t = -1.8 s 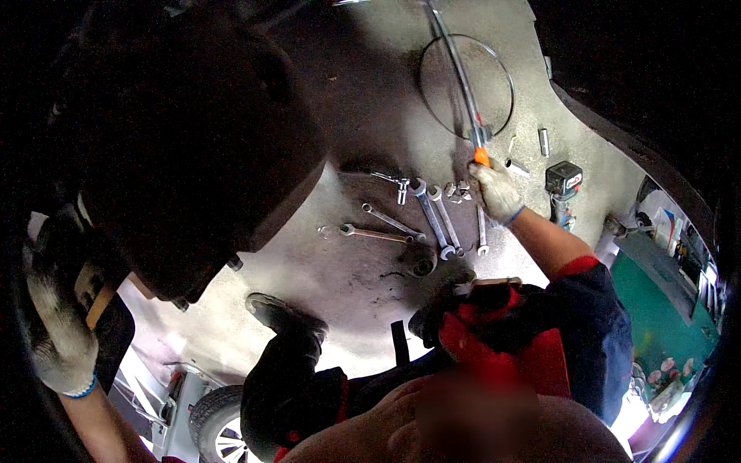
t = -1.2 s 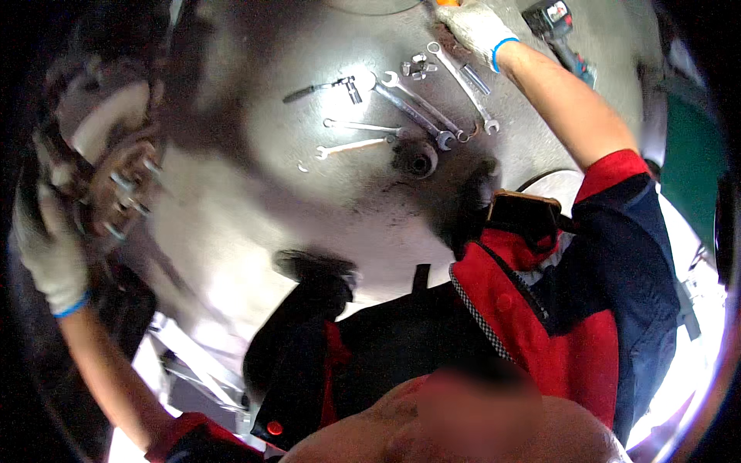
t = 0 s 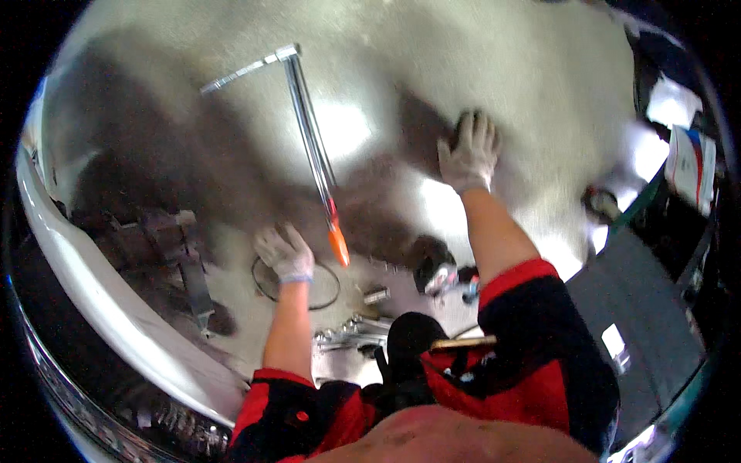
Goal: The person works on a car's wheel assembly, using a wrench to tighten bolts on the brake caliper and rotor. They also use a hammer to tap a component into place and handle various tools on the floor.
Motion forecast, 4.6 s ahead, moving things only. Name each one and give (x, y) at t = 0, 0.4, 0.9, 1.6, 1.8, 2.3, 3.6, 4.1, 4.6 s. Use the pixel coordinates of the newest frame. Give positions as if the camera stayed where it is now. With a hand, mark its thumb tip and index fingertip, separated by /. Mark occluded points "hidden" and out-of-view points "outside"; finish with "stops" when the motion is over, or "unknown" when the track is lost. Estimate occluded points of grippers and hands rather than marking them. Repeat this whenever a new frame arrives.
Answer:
long chrome socket wrench with orange handle: (314, 148) (314, 148) (295, 108) (128, 166) (120, 180) (129, 165) (283, 363) stops
left hand: (290, 224)/(270, 218) (258, 154)/(225, 153) (258, 155)/(224, 155) (295, 170)/(257, 154) (296, 170)/(259, 152) (295, 159)/(260, 139) (264, 146)/(246, 132) (378, 263)/(345, 241) (359, 260)/(346, 240)
right hand: (445, 140)/(473, 112) (435, 160)/(464, 127) (313, 188)/(324, 143) (143, 182)/(140, 164) (135, 187)/(132, 175) (136, 154)/(141, 155) (441, 172)/(452, 164) (469, 166)/(480, 158) (413, 262)/(429, 246)

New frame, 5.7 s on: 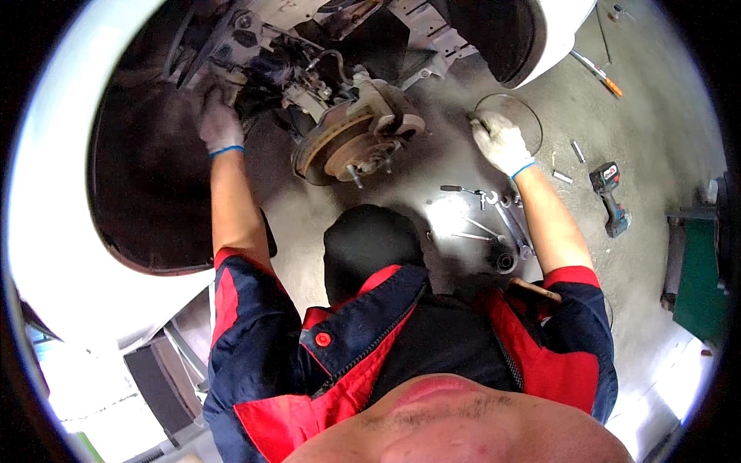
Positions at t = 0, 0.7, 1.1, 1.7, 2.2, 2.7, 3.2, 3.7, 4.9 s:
left hand: (221, 90)/(217, 80) (237, 34)/(254, 18) (239, 26)/(256, 8) stops
right hand: (477, 124)/(476, 113) (263, 29)/(285, 19) (257, 22)/(267, 11) (251, 19)/(276, 20) (255, 24)/(263, 8) (255, 21)/(273, 8) (252, 12)/(278, 17) stops

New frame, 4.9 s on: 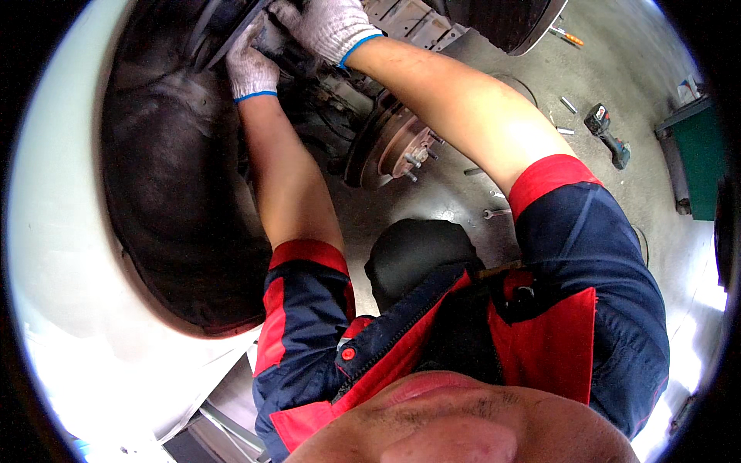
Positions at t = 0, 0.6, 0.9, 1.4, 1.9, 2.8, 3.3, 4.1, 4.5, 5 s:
left hand: (249, 23)/(254, 7) (247, 21)/(253, 7) (247, 23)/(253, 6) (256, 9)/outside (246, 21)/(251, 6) (251, 21)/(253, 7) stops
right hand: outside outside outside outside outside/(301, 3) outside outside outside/(296, 5) outside outside

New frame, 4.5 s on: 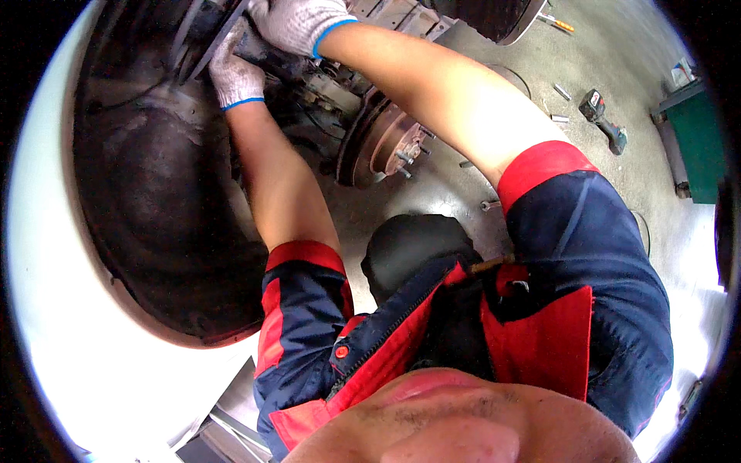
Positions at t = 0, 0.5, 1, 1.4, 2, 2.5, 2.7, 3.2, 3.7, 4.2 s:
left hand: (231, 31)/(235, 13) (234, 27)/(237, 9) (234, 25)/(238, 6) (238, 20)/(242, 6) (232, 28)/(240, 10) (238, 17)/(244, 4) (234, 28)/(240, 13) (231, 31)/(237, 12) (227, 32)/(233, 18) (241, 13)/outside
right hand: outside/(279, 1) outside outside/(277, 5) outside outside/(273, 6) (262, 6)/(273, 5) (254, 4)/(269, 7) (244, 13)/(267, 8) (247, 1)/(268, 15) outside

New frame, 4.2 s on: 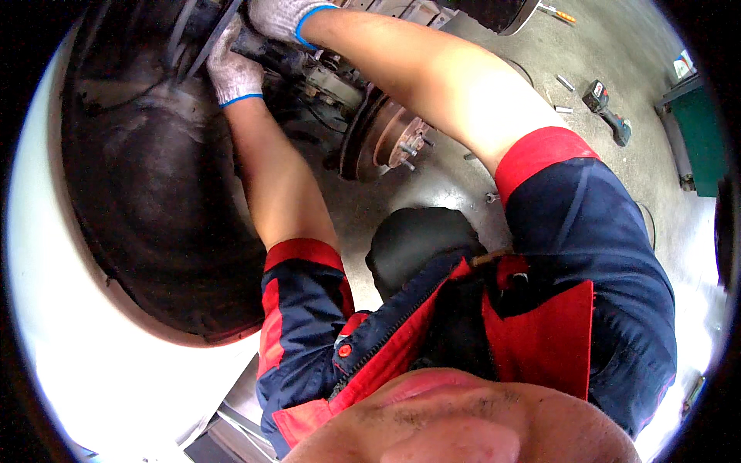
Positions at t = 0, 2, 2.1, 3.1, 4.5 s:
left hand: (227, 25)/(231, 7) (227, 22)/(235, 3) (220, 35)/(225, 18) (222, 34)/(239, 16) (178, 71)/(188, 62)
right hand: (238, 5)/(259, 5) (247, 0)/outside (241, 8)/(257, 16) (240, 10)/(257, 16) (340, 55)/(346, 61)

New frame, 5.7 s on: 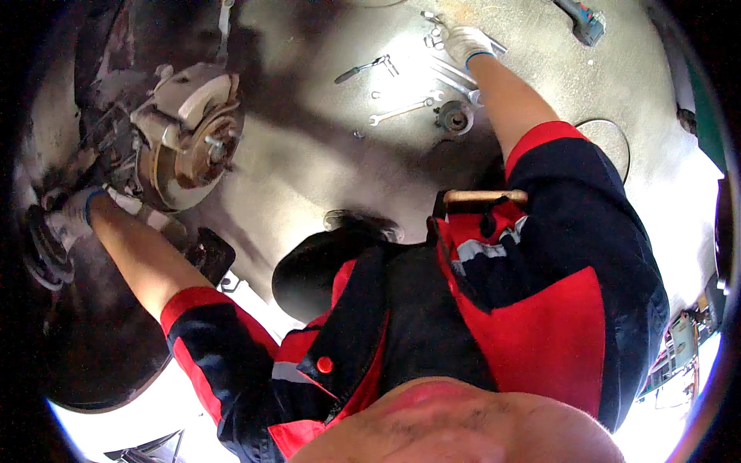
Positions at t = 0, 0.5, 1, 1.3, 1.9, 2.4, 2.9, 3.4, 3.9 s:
small silver combination wrench: (402, 111) (402, 111) (408, 105) (400, 131) (101, 136) hidden hidden hidden (433, 66)
left hand: (75, 196)/(57, 217) (53, 192)/(59, 228) (60, 187)/(66, 227) (50, 191)/(61, 227) (53, 183)/(72, 189) (50, 185)/(67, 188) (46, 176)/(64, 185) (56, 189)/(66, 203) (55, 190)/(66, 210)
right hand: (440, 32)/(445, 20) (445, 62)/(441, 52) (411, 107)/(414, 106) (411, 123)/(416, 122) (77, 121)/(90, 156) (54, 159)/(47, 152) (52, 122)/(52, 113) (301, 25)/(313, 14) (424, 67)/(430, 62)

